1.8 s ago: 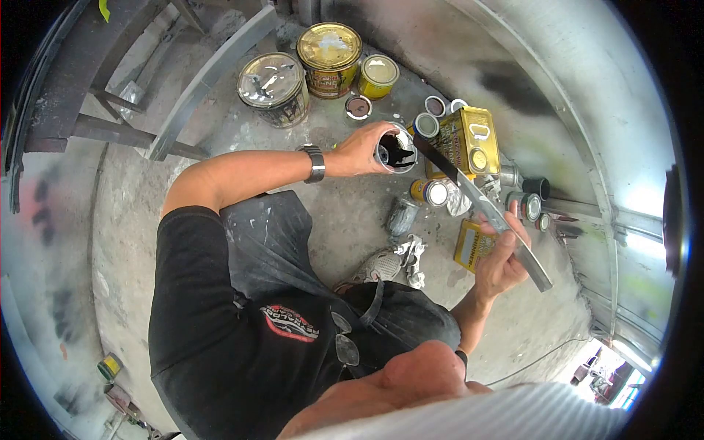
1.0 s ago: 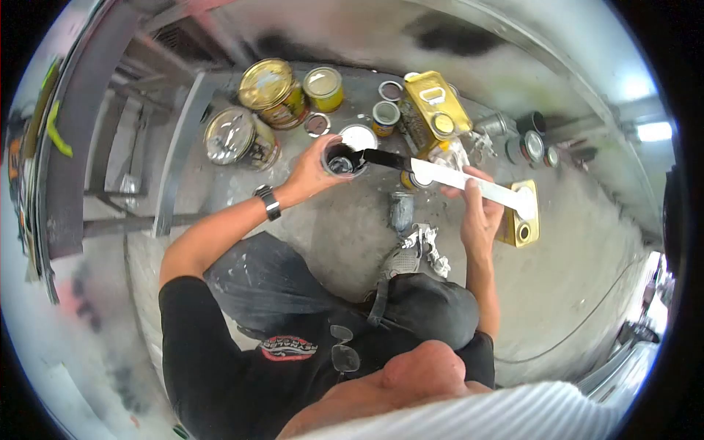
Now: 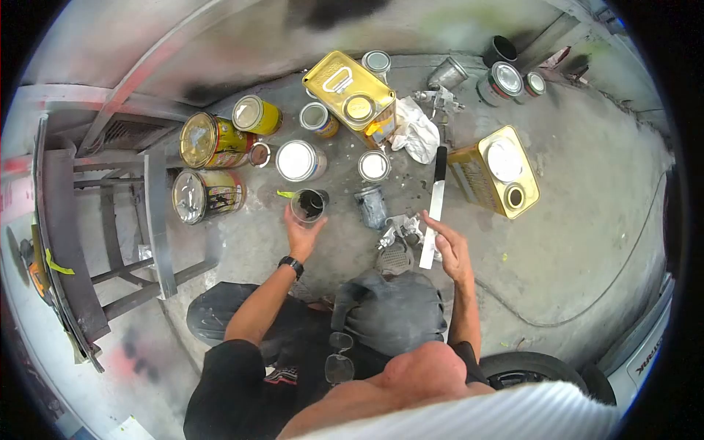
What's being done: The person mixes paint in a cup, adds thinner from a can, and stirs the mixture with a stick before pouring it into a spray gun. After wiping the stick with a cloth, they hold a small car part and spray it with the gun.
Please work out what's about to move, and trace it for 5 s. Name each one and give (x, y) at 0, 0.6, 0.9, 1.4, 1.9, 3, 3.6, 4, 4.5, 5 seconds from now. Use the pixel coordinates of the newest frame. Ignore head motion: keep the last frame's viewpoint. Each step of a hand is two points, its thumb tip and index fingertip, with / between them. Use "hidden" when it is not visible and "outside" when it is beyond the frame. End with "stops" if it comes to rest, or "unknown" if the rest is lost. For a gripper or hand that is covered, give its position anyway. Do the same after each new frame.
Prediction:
metal stirring stick: (436, 206) (449, 161) (437, 151) (422, 160) (424, 179) (438, 174) (428, 171) stops
open can of black paint: (499, 52) (499, 52) (499, 52) (499, 52) (499, 52) (499, 52) (499, 52) (501, 53) (495, 47) (477, 32)
left hand: (325, 218)/(295, 200) (427, 153)/(416, 158) (414, 159)/(413, 164) (413, 151)/(418, 153) (421, 150)/(428, 159) (409, 176)/(415, 188) (368, 273)/(376, 277) (350, 270)/(359, 263) (339, 271)/(346, 257) (339, 278)/(348, 258)
right hand: (436, 240)/(429, 219) (450, 208)/(458, 187) (445, 188)/(443, 175) (434, 181)/(428, 177) (434, 202)/(428, 199) (451, 217)/(455, 197) (515, 58)/(518, 62) (486, 53)/(492, 54) (483, 51)/(485, 54) (481, 51)/(482, 50)

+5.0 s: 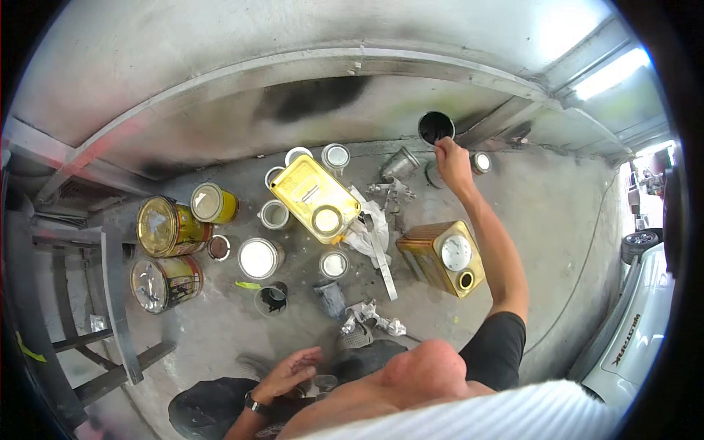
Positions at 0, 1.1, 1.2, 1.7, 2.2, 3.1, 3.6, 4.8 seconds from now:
open can of black paint: (437, 129) (375, 250) (374, 252) (336, 311) (293, 334) (219, 225) (236, 169) (235, 189)
metal spray gun: (347, 311) (347, 311) (347, 311) (347, 311) (347, 311) (347, 311) (347, 311) (342, 340)
left hand: (314, 370)/(318, 350) (310, 396)/(314, 366) (311, 396)/(315, 365) (322, 357)/(289, 314) (299, 340)/(273, 310) (246, 235)/(217, 217) (250, 177)/(224, 172) (272, 365)/(264, 323)
right hand: (438, 148)/(438, 146) (394, 276)/(395, 267) (394, 276)/(395, 267) (363, 328)/(360, 319) (327, 349)/(319, 333) (350, 318)/(349, 308) (371, 315)/(373, 306) (366, 351)/(372, 345)

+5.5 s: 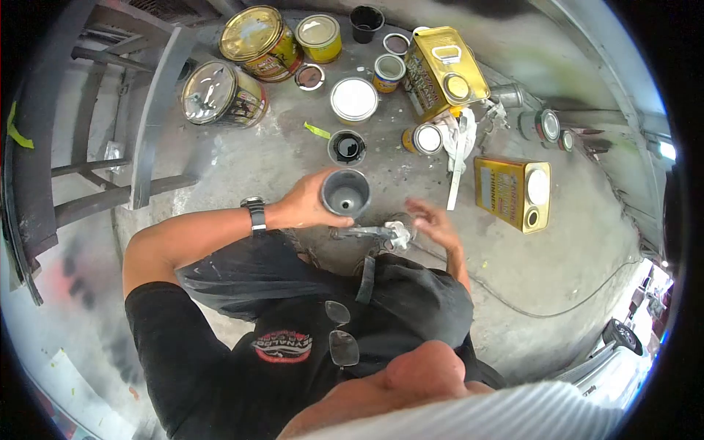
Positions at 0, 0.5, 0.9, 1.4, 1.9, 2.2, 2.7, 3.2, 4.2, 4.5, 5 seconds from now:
clear plastic mixing cup: (347, 147) (347, 147) (347, 147) (365, 155) (389, 164) (389, 162) (389, 162) (389, 160) (385, 145) (386, 139) (385, 137)
metal stirring stick: (459, 163) (467, 153) (489, 202) (445, 202) (417, 177) (417, 178) (410, 181) (411, 185) (442, 196) (455, 193) (466, 190)
metal spray gun: (354, 224) (396, 220) (404, 207) stops
left hand: (350, 223)/(353, 177) (399, 209)/(398, 187) (362, 175)/(330, 161) (376, 170)/(355, 137) (395, 178)/(386, 140) (396, 177)/(386, 138) (395, 175)/(386, 138) (392, 172)/(385, 134) (394, 163)/(374, 123) (398, 157)/(375, 117) (397, 156)/(373, 116)
right hand: (410, 226)/(408, 201) (458, 189)/(463, 187) (498, 227)/(494, 205) (473, 232)/(482, 219) (408, 180)/(409, 165) (407, 187)/(407, 170) (404, 191)/(402, 172) (405, 195)/(404, 177) (458, 218)/(462, 205) (493, 247)/(497, 220) (512, 251)/(513, 219)

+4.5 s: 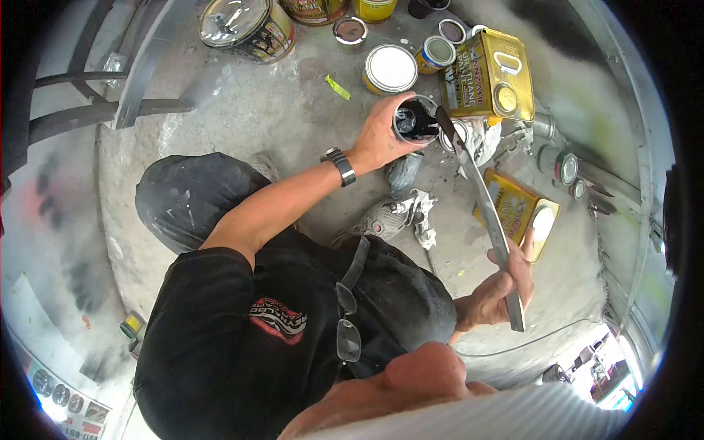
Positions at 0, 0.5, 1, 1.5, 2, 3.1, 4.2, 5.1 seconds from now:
clear plastic mixing cup: (416, 121) (415, 119) (406, 121) (381, 133) (373, 124) (373, 121) (374, 120) (364, 116)
metal stirring stick: (487, 211) (496, 210) (469, 195) (485, 175) (473, 186) (467, 164) stops
metal spray gun: (410, 195) (410, 195) (410, 195) (410, 195) (410, 195) (410, 195) (407, 193) (382, 194)
left hand: (422, 144)/(413, 95) (422, 142)/(411, 93) (416, 143)/(405, 96) (385, 150)/(383, 112) (383, 145)/(374, 106) (383, 141)/(372, 102) (384, 140)/(373, 101) (364, 148)/(372, 84)
right hand: (506, 280)/(516, 252) (520, 289)/(529, 257) (500, 245)/(502, 229) (485, 213)/(485, 199) (468, 230)/(467, 221) (457, 204)/(457, 203) (415, 212)/(428, 204) (387, 227)/(389, 199)

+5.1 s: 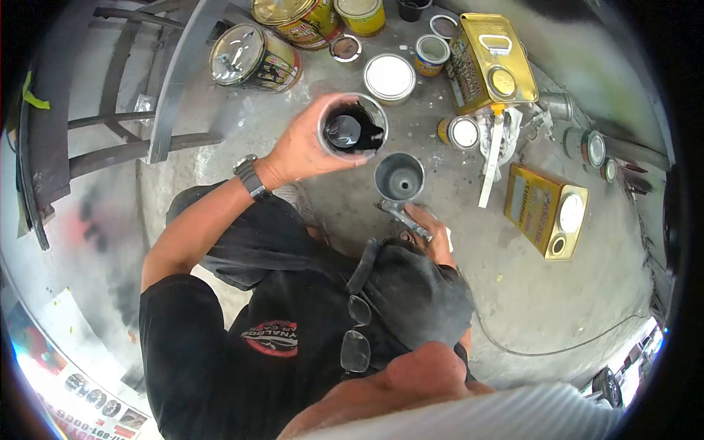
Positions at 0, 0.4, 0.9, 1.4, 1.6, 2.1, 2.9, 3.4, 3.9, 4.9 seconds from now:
clear plastic mixing cup: (353, 129) (361, 157) (367, 162) (351, 137) (342, 116) (337, 98) stops
metal spray gun: (398, 202) (397, 197) (396, 197) (404, 198) (408, 197) (419, 189) (428, 189) (434, 212) (433, 209) (431, 174)
white round spray gun lid: (571, 213) (571, 213) (571, 213) (571, 213) (571, 213) (571, 213) (571, 213) (571, 213) (575, 216) (458, 132)
left hand: (359, 159)/(355, 97) (355, 183)/(374, 125) (357, 185)/(391, 140) (368, 163)/(346, 114) (359, 132)/(333, 101) (364, 110)/(327, 87) (441, 193)/(436, 134) (543, 234)/(570, 194) (566, 233)/(586, 210) (447, 158)/(473, 122)
right hand: (410, 235)/(408, 207) (412, 227)/(407, 194) (410, 224)/(405, 192) (416, 225)/(411, 198) (418, 227)/(413, 200) (415, 219)/(418, 196) (413, 217)/(420, 194) (421, 221)/(428, 208) (424, 221)/(430, 208) (430, 210)/(435, 190)

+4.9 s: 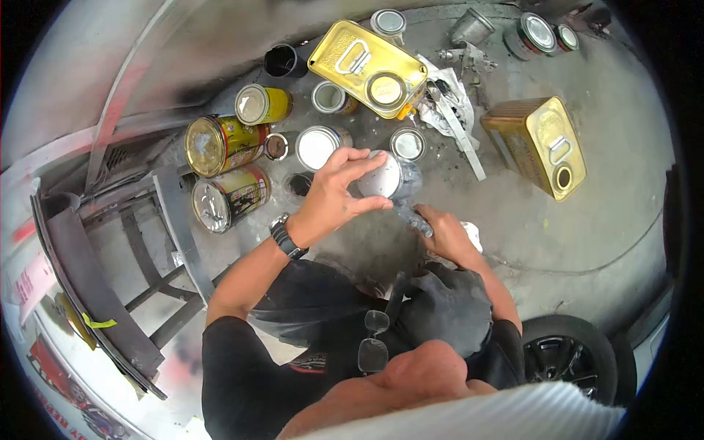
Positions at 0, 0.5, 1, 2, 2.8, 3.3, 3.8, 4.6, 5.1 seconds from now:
metal spray gun: (403, 202) (408, 254) hidden hidden hidden hidden hidden hidden hidden
white round spray gun lid: (380, 175) (416, 184) hidden hidden hidden hidden hidden hidden hidden
left hand: (384, 207)/(384, 157) (462, 265)/(518, 98) unknown
right hand: (423, 231)/(417, 211) (415, 316)/(418, 271) unknown

